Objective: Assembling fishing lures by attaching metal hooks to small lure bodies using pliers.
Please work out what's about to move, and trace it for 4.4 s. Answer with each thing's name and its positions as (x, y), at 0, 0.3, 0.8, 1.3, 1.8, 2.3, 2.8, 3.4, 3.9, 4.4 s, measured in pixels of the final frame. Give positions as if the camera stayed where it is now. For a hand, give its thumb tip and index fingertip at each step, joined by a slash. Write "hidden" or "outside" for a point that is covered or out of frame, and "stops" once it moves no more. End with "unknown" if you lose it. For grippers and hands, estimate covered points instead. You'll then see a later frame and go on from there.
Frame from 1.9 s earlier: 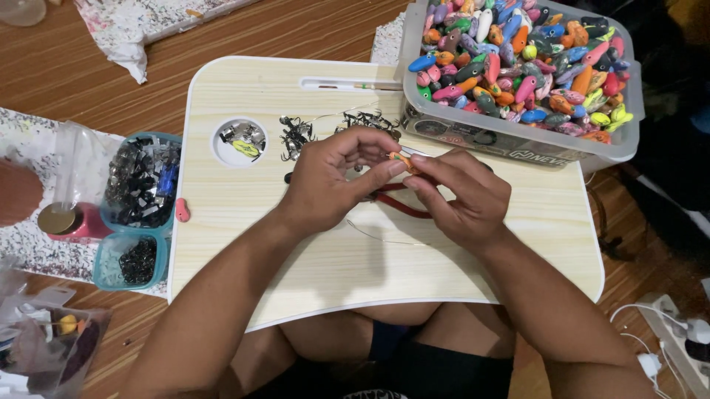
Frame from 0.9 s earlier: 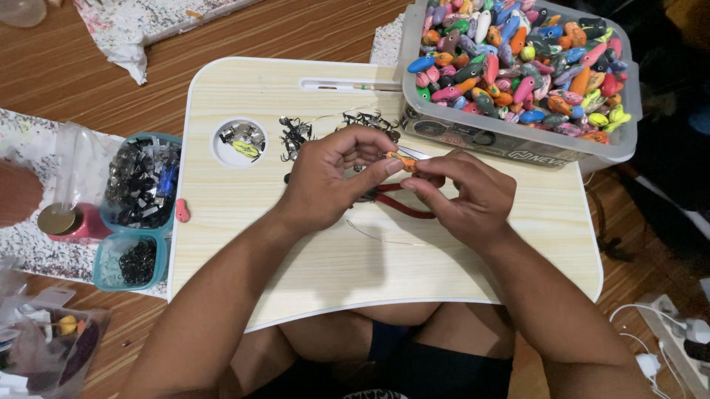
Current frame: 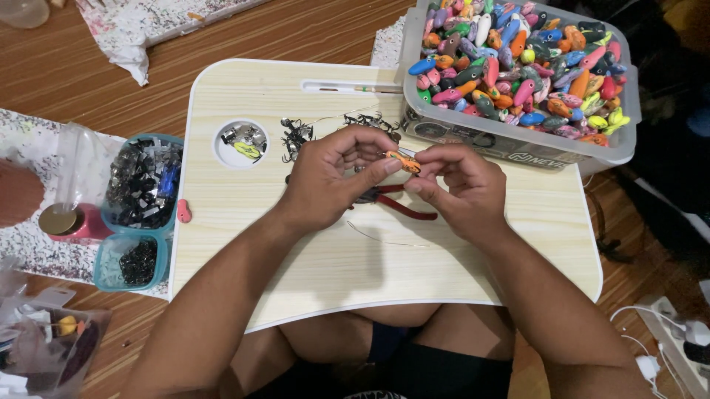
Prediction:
orange lure body: (406, 163) (398, 160) (389, 148) (384, 145) (383, 146) (396, 163) (419, 159) (416, 159) (412, 162) (407, 165)
left hand: (394, 168)/(393, 148) (391, 167)/(389, 148) (382, 149)/(386, 124) (367, 137)/(382, 117) (364, 133)/(386, 116) (396, 188)/(403, 136) (402, 180)/(412, 149) (385, 172)/(400, 137) (383, 177)/(404, 146) (400, 190)/(404, 151)
right hand: (410, 184)/(421, 152) (406, 181)/(408, 162) (405, 180)/(410, 152) (401, 174)/(409, 155) (400, 173)/(408, 156) (415, 168)/(415, 140) (431, 166)/(435, 145) (426, 174)/(434, 152) (422, 177)/(431, 155) (416, 181)/(424, 159)

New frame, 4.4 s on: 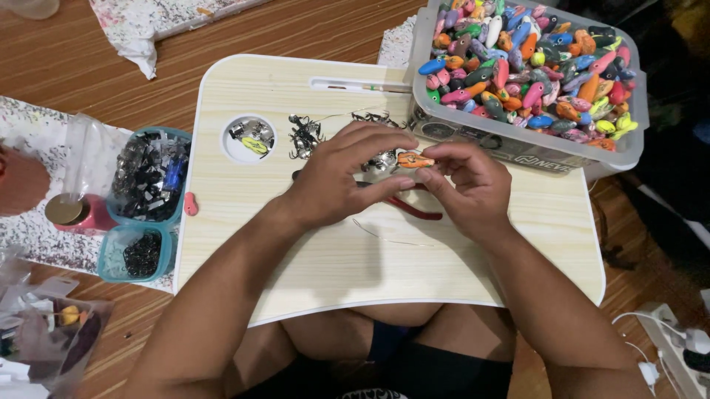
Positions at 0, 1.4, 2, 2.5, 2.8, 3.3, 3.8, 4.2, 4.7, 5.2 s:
orange lure body: (415, 161) hidden hidden (241, 141) stops
small dark metal hook: hidden hidden hidden (363, 102) (387, 122) (394, 129) (288, 70) (296, 113) hidden hidden
left hand: (407, 185)/(413, 146) (291, 130)/(291, 124) (310, 117)/(302, 119) (356, 99)/(358, 104) (381, 119)/(378, 123) (384, 148)/(387, 138) (283, 75)/(273, 72) (305, 114)/(299, 111) (303, 127)/(302, 125) (299, 119)/(302, 114)
right hand: (423, 177)/(432, 156) (399, 147)/(403, 127) (395, 133)/(394, 118) (380, 150)/(388, 121) (390, 141)/(397, 127) (401, 134)/(399, 125) (391, 140)/(394, 117) stops

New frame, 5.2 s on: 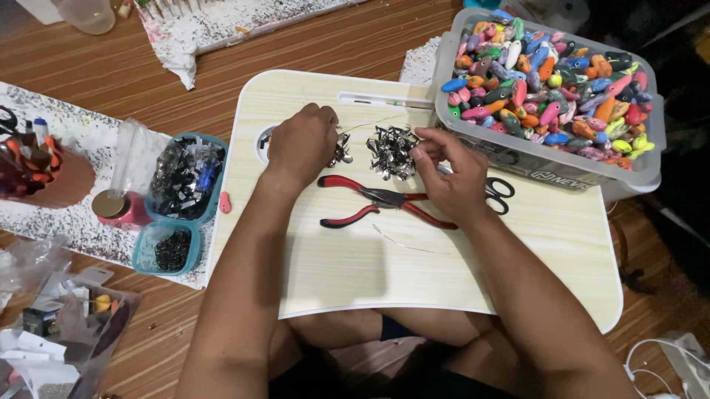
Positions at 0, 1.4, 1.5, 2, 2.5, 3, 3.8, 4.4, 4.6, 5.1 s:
small dark metal hook: hidden hidden hidden hidden (398, 137) (403, 142) (438, 147) (431, 155) (432, 158) hidden
thin piece of wire: (402, 245) hidden hidden (423, 177) (404, 161) (410, 156) (436, 148) (429, 154) (431, 156) (440, 146)
left hand: (326, 129)/(329, 125) (354, 117)/(363, 99) (359, 118)/(367, 101) (372, 122)/(387, 105) (389, 132)/(403, 122) (395, 133)/(410, 121) (430, 151)/(434, 145) (425, 156)/(426, 159) (428, 158)/(429, 159) (425, 153)/(425, 149)
right hand: (415, 149)/(416, 131) (376, 235)/(382, 225) (375, 234)/(385, 224) (448, 167)/(445, 162) (428, 185)/(416, 177) (432, 183)/(420, 174) (451, 152)/(449, 140) (442, 164)/(442, 154) (444, 163)/(444, 154) (462, 146)/(457, 140)

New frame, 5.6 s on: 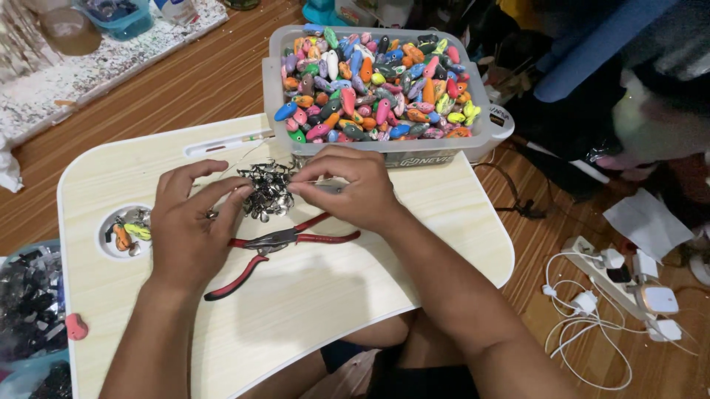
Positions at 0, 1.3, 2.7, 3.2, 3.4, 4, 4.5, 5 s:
thin piece of wire: (284, 185) (255, 185) (253, 184) (268, 173) (291, 182) hidden hidden hidden
left hand: (248, 189)/(248, 182) (233, 183)/(238, 178) (238, 187)/(219, 188) (238, 186)/(222, 191) (233, 179)/(214, 189) (301, 189)/(292, 182) (379, 143)/(381, 97) (347, 138)/(351, 109)
right hand: (293, 186)/(298, 182) (275, 196)/(263, 187) (278, 193)/(264, 184) (289, 178)/(273, 171) (305, 185)/(294, 178) (430, 109)/(423, 96) (456, 103)/(446, 92) (374, 138)/(370, 137)

